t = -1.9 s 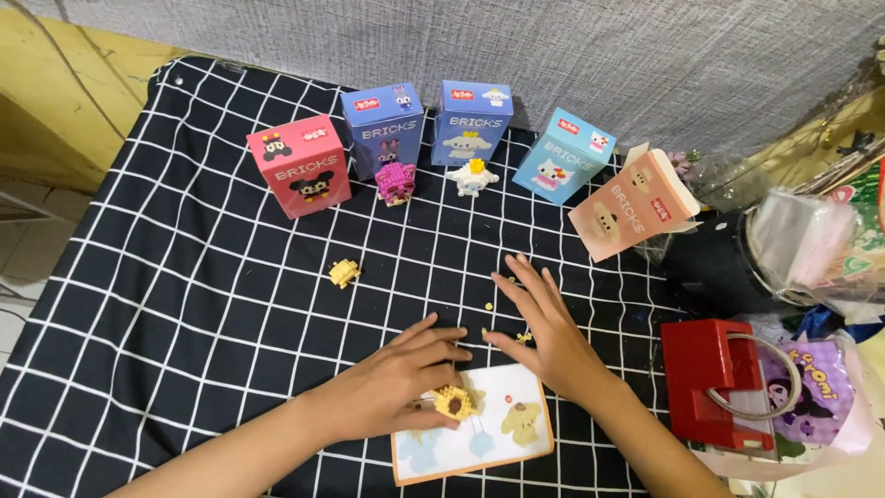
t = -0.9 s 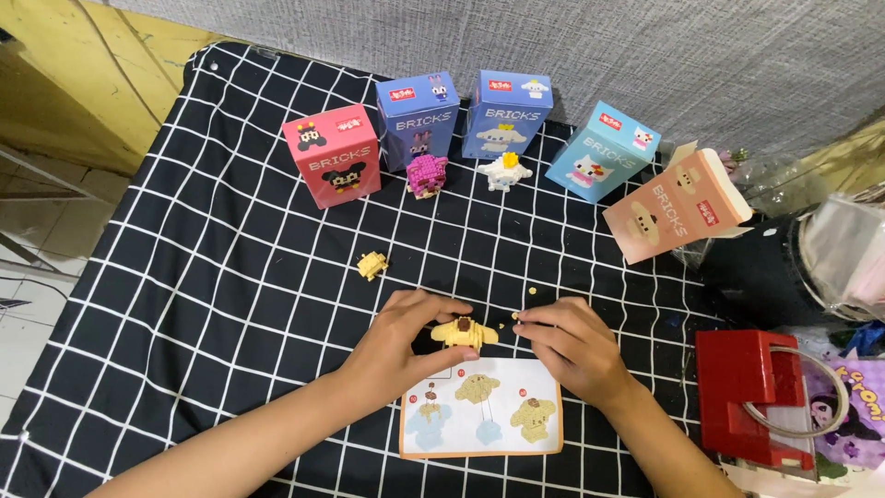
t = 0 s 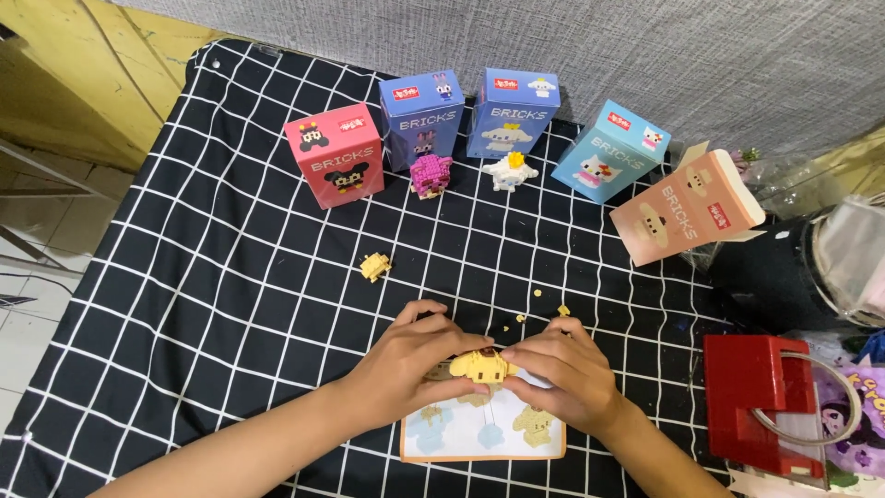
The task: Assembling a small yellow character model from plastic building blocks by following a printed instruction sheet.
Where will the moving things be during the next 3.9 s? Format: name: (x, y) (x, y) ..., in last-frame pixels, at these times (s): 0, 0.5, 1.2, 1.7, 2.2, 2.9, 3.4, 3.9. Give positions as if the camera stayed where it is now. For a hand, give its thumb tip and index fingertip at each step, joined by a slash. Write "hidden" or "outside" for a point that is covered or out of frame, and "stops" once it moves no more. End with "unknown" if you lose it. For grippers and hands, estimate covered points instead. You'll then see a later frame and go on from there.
yellow brick dog head with brown cap: (483, 367) (496, 351) (494, 349) (484, 365) (482, 372) (491, 365) (493, 366) (490, 353)
left hand: (485, 397)/(491, 344) (473, 354)/(467, 339) (481, 383)/(489, 322) (484, 394)/(495, 348) (482, 395)/(494, 357) (478, 388)/(490, 351) (480, 389)/(491, 351) (479, 380)/(483, 340)
right hand: (497, 374)/(509, 355) (509, 370)/(522, 346) (512, 364)/(519, 352) (510, 374)/(505, 372) (510, 383)/(507, 376) (506, 372)/(518, 363) (506, 373)/(518, 365) (514, 364)/(521, 356)

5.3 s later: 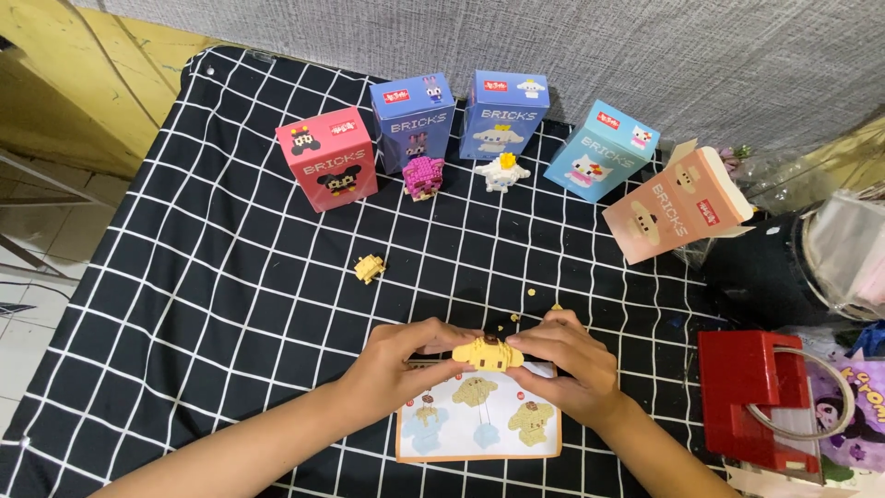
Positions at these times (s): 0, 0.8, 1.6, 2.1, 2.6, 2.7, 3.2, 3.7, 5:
yellow brick dog head with brown cap: (488, 354) (536, 300) (553, 297) (547, 296) (548, 302) (549, 301) (550, 302) (552, 305) (507, 373)
small yellow brick body: (369, 268) (369, 268) (369, 268) (369, 268) (369, 268) (369, 268) (392, 264) (445, 304) (436, 293)
printed instruction sheet: (478, 409) (483, 411) (489, 386) (494, 360) (472, 378) stops
left hand: (469, 375)/(468, 348) (502, 487)/(511, 447) (486, 459)/(511, 401) (477, 413)/(493, 368) (403, 279)/(402, 265) (398, 282)/(379, 227) (383, 281)/(397, 255) (438, 325)/(443, 299) (420, 294)/(450, 280)
right hand: (502, 367)/(515, 344) (544, 327)/(560, 298) (568, 318)/(557, 305) (561, 319)/(558, 299) (557, 322)/(557, 297) (555, 322)/(558, 295) (559, 331)/(554, 279) (562, 334)/(548, 290) (520, 405)/(500, 362)

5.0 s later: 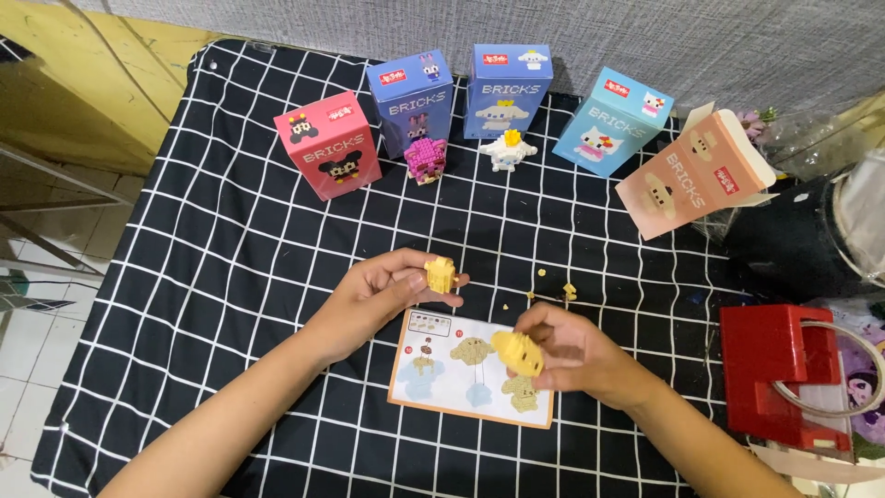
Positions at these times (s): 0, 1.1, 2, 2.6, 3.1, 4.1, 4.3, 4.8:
yellow brick dog head with brown cap: (517, 353) (517, 331) (528, 326) (527, 325) (526, 325) (527, 332) (526, 330) (532, 308)
small yellow brick body: (440, 274) (440, 269) (445, 278) (445, 278) (445, 279) (443, 275) (442, 284) (470, 321)
left hand: (424, 275)/(454, 261) (421, 274)/(439, 268) (423, 282)/(440, 277) (423, 282)/(440, 280) (423, 282)/(442, 278) (425, 285)/(434, 276) (441, 306)/(437, 258) (463, 334)/(480, 299)
right hand: (530, 384)/(511, 342) (530, 365)/(522, 313) (540, 356)/(521, 308) (541, 352)/(518, 307) (541, 353)/(515, 307) (544, 340)/(516, 314) (537, 344)/(515, 301) (546, 324)/(526, 292)

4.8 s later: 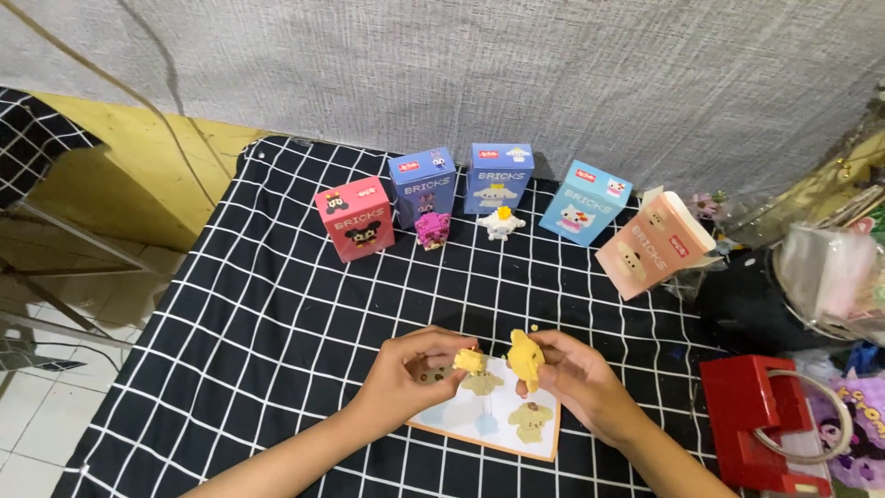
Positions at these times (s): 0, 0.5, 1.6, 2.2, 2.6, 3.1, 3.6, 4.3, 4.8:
yellow brick dog head with brown cap: (526, 357) (517, 358) (506, 363) (506, 375) (502, 379) (500, 382) (501, 366) stops
small yellow brick body: (470, 361) (496, 371) (493, 382) (490, 379) (492, 382) stops
left hand: (464, 374)/(478, 342) (499, 388)/(495, 364) (494, 395)/(489, 373) (496, 394)/(498, 359) (501, 409)/(501, 362) (492, 393)/(500, 365) (494, 398)/(501, 353) (489, 394)/(498, 341) (494, 404)/(498, 337)
right hand: (538, 370)/(520, 344) (528, 377)/(520, 346) (520, 387)/(514, 352) (507, 401)/(513, 355) (506, 403)/(507, 370) (502, 406)/(506, 366) (518, 388)/(515, 351) (529, 374)/(513, 349) (529, 376)/(515, 349)

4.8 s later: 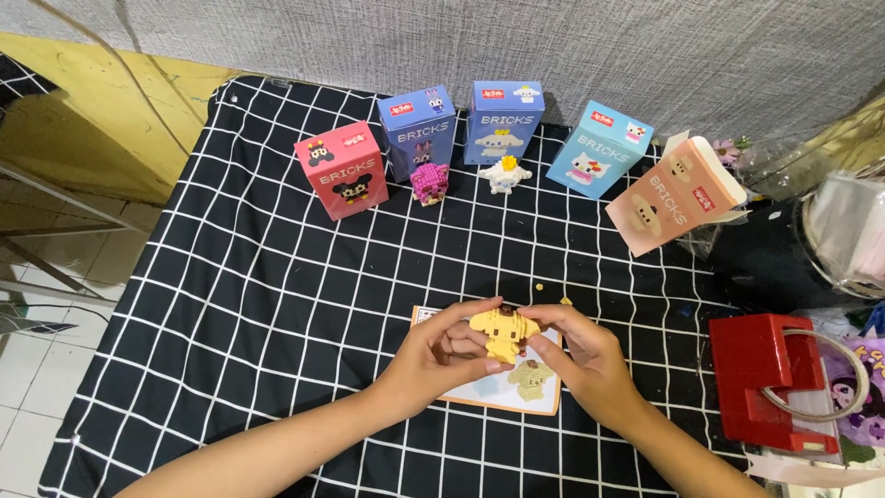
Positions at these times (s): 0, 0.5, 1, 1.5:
yellow brick dog head with brown cap: (503, 326) (471, 293) (461, 276) (517, 422)
small yellow brick body: (502, 350) (457, 316) (446, 293) (502, 442)
left hand: (498, 372)/(502, 302) (450, 310)/(483, 276) (448, 306)/(466, 272) (500, 464)/(521, 406)
right hand: (534, 341)/(520, 312) (527, 342)/(521, 315) (581, 347)/(566, 318) (566, 337)/(565, 330)

